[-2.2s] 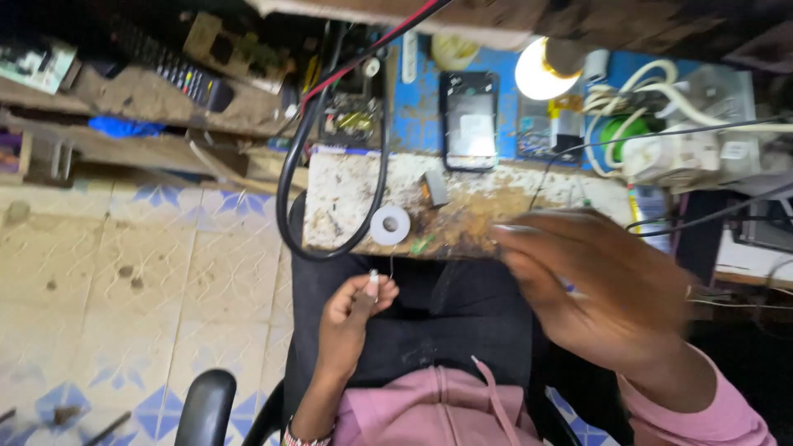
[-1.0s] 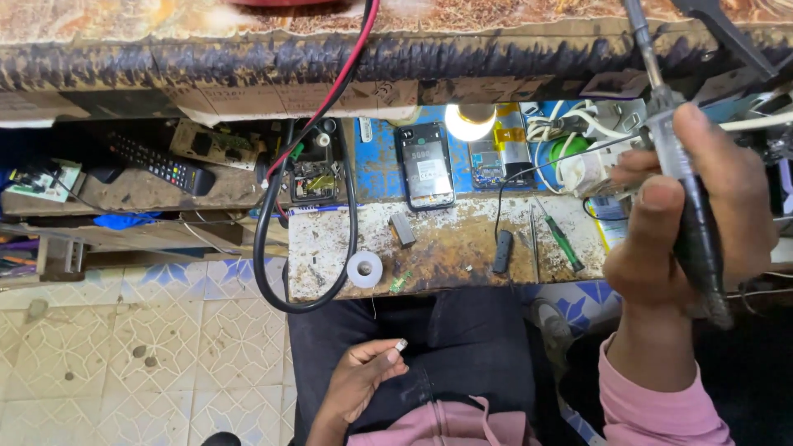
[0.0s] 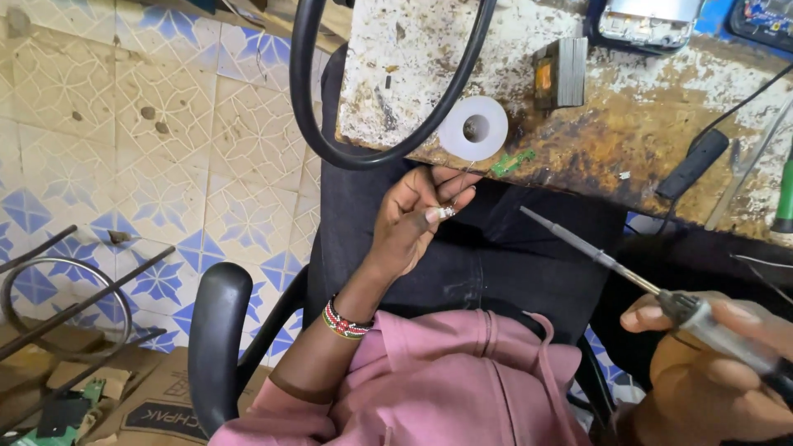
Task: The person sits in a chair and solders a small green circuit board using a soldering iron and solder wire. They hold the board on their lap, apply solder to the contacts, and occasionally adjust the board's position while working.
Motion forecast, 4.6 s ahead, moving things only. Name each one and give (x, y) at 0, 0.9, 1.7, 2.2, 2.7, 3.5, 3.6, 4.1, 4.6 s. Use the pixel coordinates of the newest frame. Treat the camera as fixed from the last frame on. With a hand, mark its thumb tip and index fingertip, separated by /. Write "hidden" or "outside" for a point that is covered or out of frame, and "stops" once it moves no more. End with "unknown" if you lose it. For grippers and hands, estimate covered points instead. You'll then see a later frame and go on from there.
soldering iron with black handle: (679, 307) (582, 283) (579, 283) (578, 284) (579, 285) (578, 285) (580, 286) (636, 259) (620, 264)
right hand: (725, 311)/(721, 313) (582, 304)/(590, 286) (580, 304)/(588, 290) (579, 304)/(589, 294) (579, 304)/(588, 293) (577, 305)/(589, 293) (580, 306)/(592, 292) (671, 265)/(651, 256) (651, 286)/(647, 263)

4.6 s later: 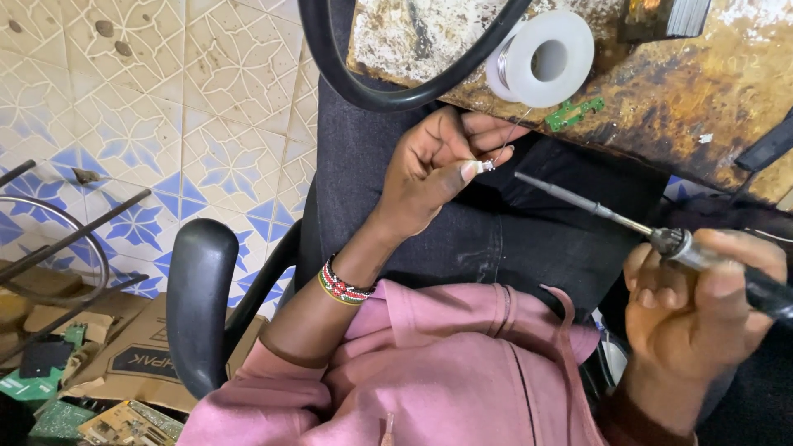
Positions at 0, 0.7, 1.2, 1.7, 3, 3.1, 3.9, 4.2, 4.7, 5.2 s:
soldering iron with black handle: (675, 244) (609, 273) stops
right hand: (718, 274)/(707, 244) (619, 320)/(611, 298) (613, 321)/(603, 300) stops

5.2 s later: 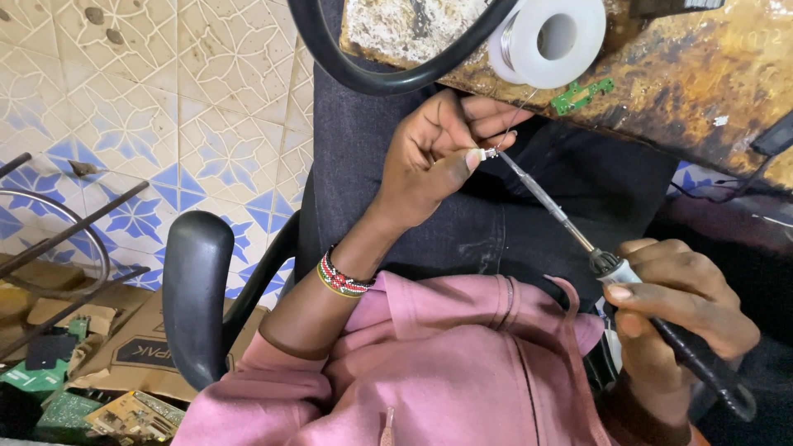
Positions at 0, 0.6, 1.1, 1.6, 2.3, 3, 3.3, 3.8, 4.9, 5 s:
soldering iron with black handle: (608, 265) (606, 264) (621, 264) (783, 254) (699, 218) outside (789, 259) (753, 253) outside outside
small white connector plug with metal tip: (486, 154) (486, 153) (486, 153) (547, 173) (592, 159) (603, 140) (598, 139) (592, 140) (632, 147) (626, 163)
left hand: (479, 154)/(469, 150) (480, 154)/(469, 149) (480, 153)/(469, 151) (541, 179)/(540, 167) (586, 170)/(583, 154) (596, 152)/(590, 143) (593, 148)/(581, 147) (593, 146)/(578, 148) (620, 173)/(611, 165) (617, 177)/(609, 171)
right hand: (618, 314)/(610, 291) (613, 312)/(604, 291) (624, 314)/(617, 294) outside (735, 247)/(733, 210) outside outside (789, 297)/(758, 297) outside outside

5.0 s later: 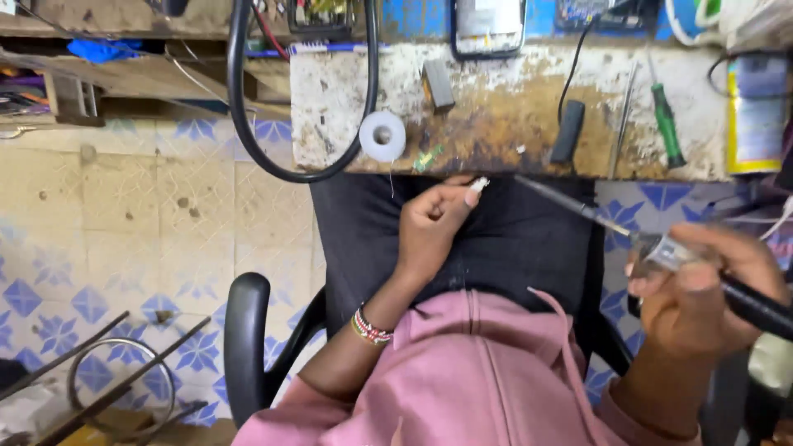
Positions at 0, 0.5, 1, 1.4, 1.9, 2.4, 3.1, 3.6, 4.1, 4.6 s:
soldering iron with black handle: (657, 248) (640, 190) (625, 213) (613, 201) (595, 205) (590, 205) stops
small white connector plug with metal tip: (478, 185) (482, 175) (469, 182) (467, 175) stops
left hand: (474, 193)/(474, 193) (475, 185)/(475, 193) (464, 188)/(467, 194) (461, 181)/(464, 186) (461, 181)/(459, 183) stops
right hand: (694, 260)/(683, 232) (658, 216)/(673, 200) (634, 230)/(644, 207) (629, 223)/(630, 206) (614, 219)/(614, 206) (614, 216)/(613, 203) (611, 218)/(611, 209) (608, 215)/(609, 208) (607, 218)/(608, 209) (612, 222)/(610, 212)

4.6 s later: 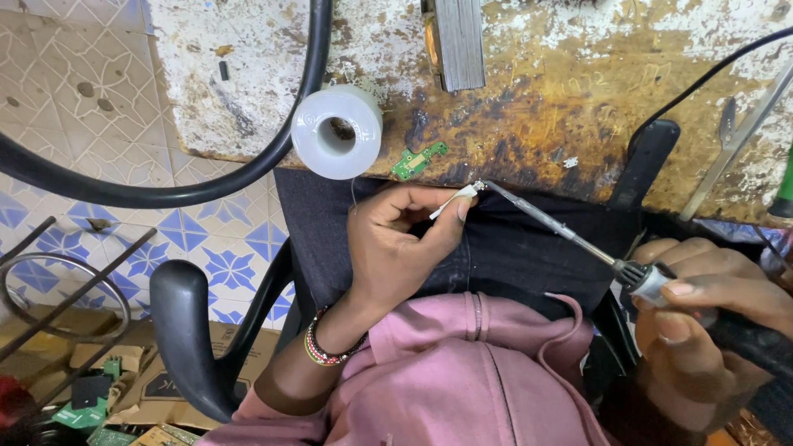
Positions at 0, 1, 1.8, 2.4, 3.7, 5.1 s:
right hand: (669, 313)/(668, 290) (669, 313)/(665, 292) (673, 313)/(673, 293) (674, 315)/(673, 294) (671, 315)/(670, 296) (682, 271)/(611, 310)

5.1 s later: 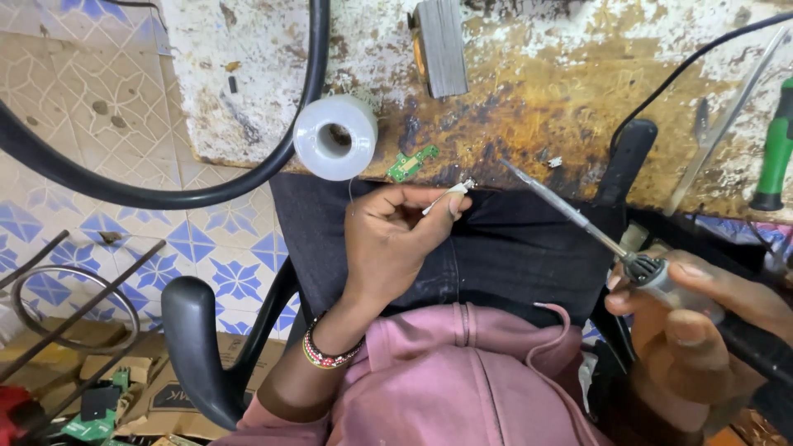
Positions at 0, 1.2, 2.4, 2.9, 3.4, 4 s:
soldering iron with black handle: (646, 270) (634, 268) stops
right hand: (675, 266)/(607, 306) (664, 294)/(652, 283) stops

